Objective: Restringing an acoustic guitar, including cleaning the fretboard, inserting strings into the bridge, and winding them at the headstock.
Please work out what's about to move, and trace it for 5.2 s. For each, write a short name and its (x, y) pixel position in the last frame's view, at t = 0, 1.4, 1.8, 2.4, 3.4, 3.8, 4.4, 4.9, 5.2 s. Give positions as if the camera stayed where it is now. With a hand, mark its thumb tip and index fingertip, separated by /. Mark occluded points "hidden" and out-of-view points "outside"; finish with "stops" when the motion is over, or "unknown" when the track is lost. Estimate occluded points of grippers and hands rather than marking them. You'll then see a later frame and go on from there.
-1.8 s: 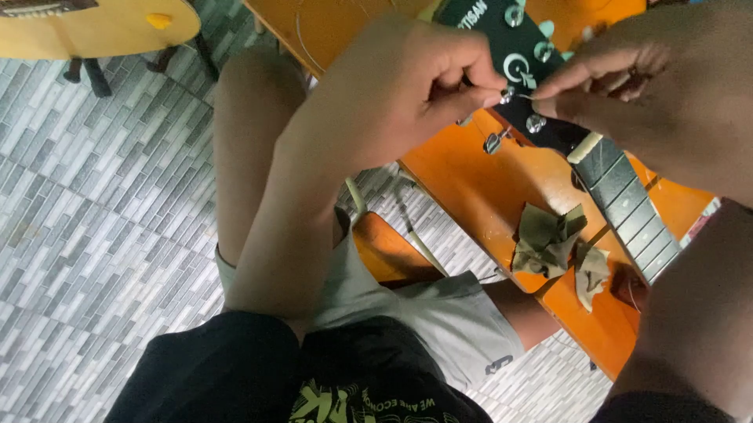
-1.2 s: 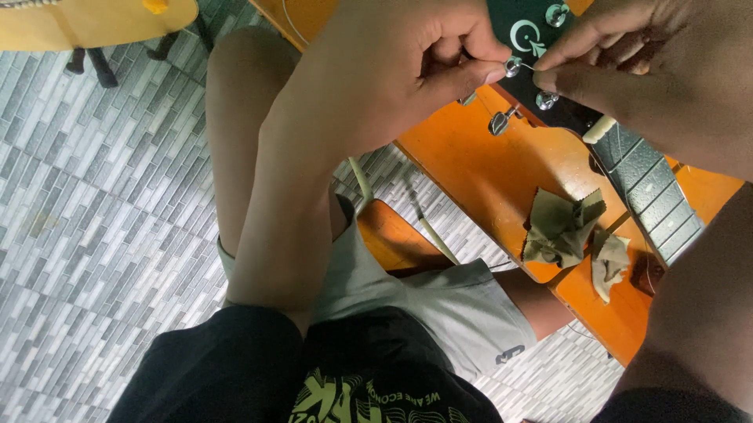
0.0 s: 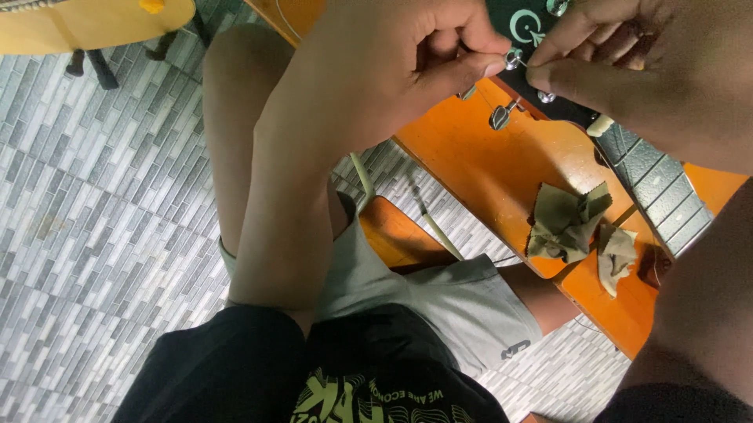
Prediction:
thin metal guitar string: (524, 63) (589, 159) (581, 166) (560, 168) (533, 50) (530, 50) (525, 51) stops
left hand: (494, 58)/(476, 70) (580, 141)/(573, 153) (565, 140)/(559, 170) (553, 172)/(561, 185) (484, 66)/(468, 48) (492, 61)/(470, 58) (484, 59)/(467, 46) (488, 64)/(470, 57) (497, 68)/(482, 57)

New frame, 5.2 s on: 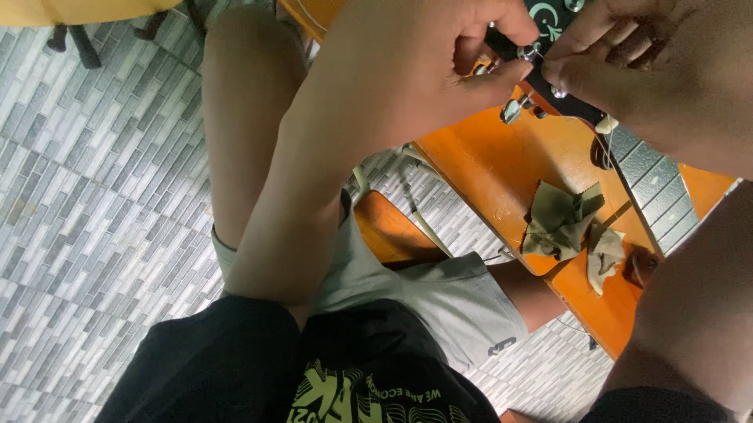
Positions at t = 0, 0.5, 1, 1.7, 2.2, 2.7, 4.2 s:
thin metal guitar string: (541, 56) (541, 55) (540, 56) (624, 95) (596, 83) outside (565, 71)
left hand: (522, 69)/(507, 56) (519, 66)/(518, 45) (516, 62)/(505, 57) (166, 30)/(222, 39) (277, 17)/(287, 6) (638, 338)/(684, 258) (584, 40)/(573, 38)
right hand: (545, 61)/(549, 71) (543, 60)/(548, 60) (542, 59)/(542, 63) (643, 82)/(660, 82) (602, 93)/(617, 77) outside (600, 82)/(588, 77)

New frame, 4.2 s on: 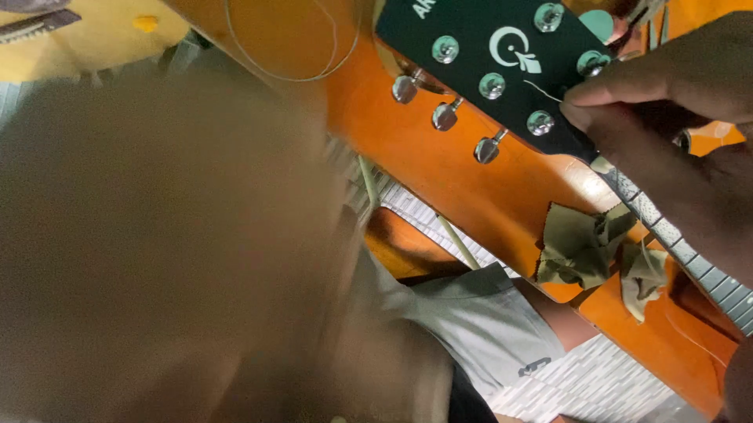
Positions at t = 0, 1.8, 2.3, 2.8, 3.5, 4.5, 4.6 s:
thin metal guitar string: (548, 94) (523, 101) (492, 100) (497, 107) (487, 104) (478, 99) (491, 92)
left hand: (534, 83)/(522, 80) (423, 116)/(420, 96) (459, 107)/(466, 89) (463, 105)/(471, 87) (454, 113)/(468, 85) (447, 108)/(447, 93) (450, 108)/(443, 95)

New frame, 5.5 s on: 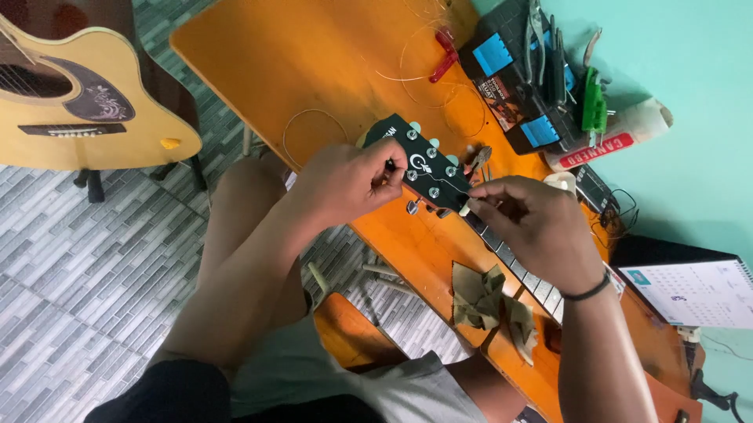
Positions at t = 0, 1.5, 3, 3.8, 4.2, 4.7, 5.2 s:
thin metal guitar string: (451, 186) (455, 195) (468, 203) (500, 233) (553, 292) (573, 320) (523, 256)
left hand: (403, 176)/(393, 176) (400, 166)/(395, 171) (400, 162)/(385, 163) (458, 207)/(457, 188) (593, 393)/(623, 367) outside/(654, 403) (602, 345)/(598, 314)
right hand: (484, 207)/(478, 196) (505, 237)/(493, 222) (505, 240)/(496, 236) (529, 283)/(533, 268) (604, 407)/(632, 392) outside (616, 251)/(618, 246)

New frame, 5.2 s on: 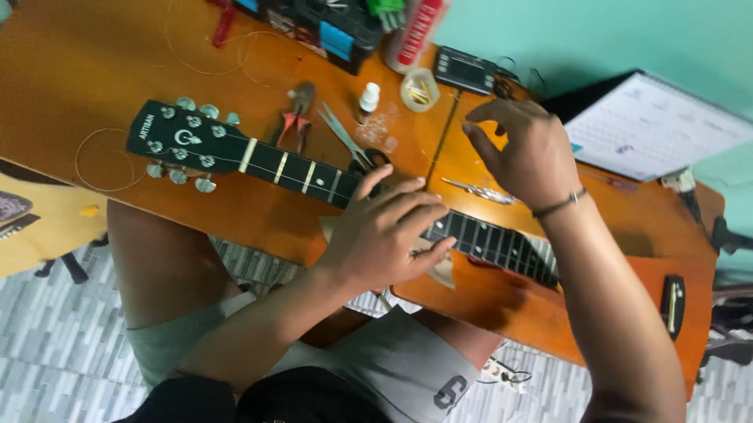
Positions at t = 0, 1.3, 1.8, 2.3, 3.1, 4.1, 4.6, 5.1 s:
thin metal guitar string: (300, 183) (288, 173) (412, 214) (526, 259) (553, 262) (538, 259) (523, 256) (488, 250)
small white bridge pin: hidden (471, 54) (643, 268) (711, 332) (691, 319) (678, 316) stops
left hand: (456, 242)/(448, 209) (446, 245)/(440, 211) (545, 304)/(540, 278) (674, 357)/(693, 335) (694, 329)/(689, 313) (690, 327)/(681, 311) (671, 333)/(678, 310) (653, 327)/(672, 314)
right hand: (467, 128)/(473, 121) (471, 49)/(477, 31) (648, 265)/(670, 261) (715, 330)/(734, 340) (689, 313)/(701, 319) (692, 315)/(685, 321) (681, 313)/(691, 326) (684, 315)/(691, 329)

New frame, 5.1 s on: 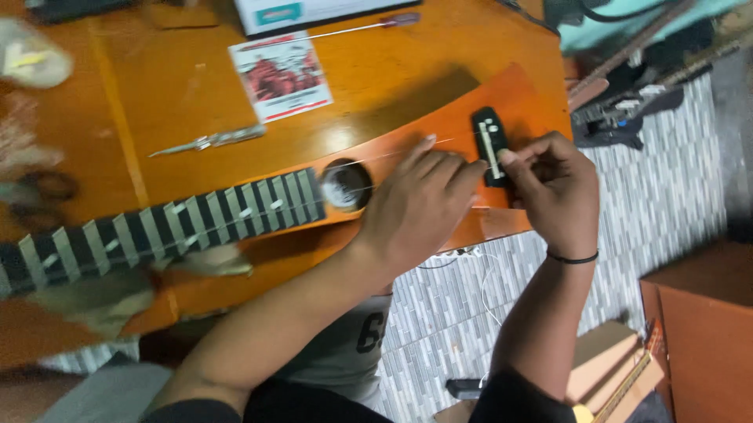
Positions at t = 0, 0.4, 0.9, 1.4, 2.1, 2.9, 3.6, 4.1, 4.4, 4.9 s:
thin metal guitar string: (224, 223) (71, 262) outside outside outside outside outside outside stops
left hand: (469, 192)/(476, 169) (307, 205)/(318, 227) outside outside outside outside outside outside outside outside
right hand: (506, 153)/(519, 164) (401, 206)/(402, 189) (94, 261)/(94, 252) outside outside outside outside outside outside outside

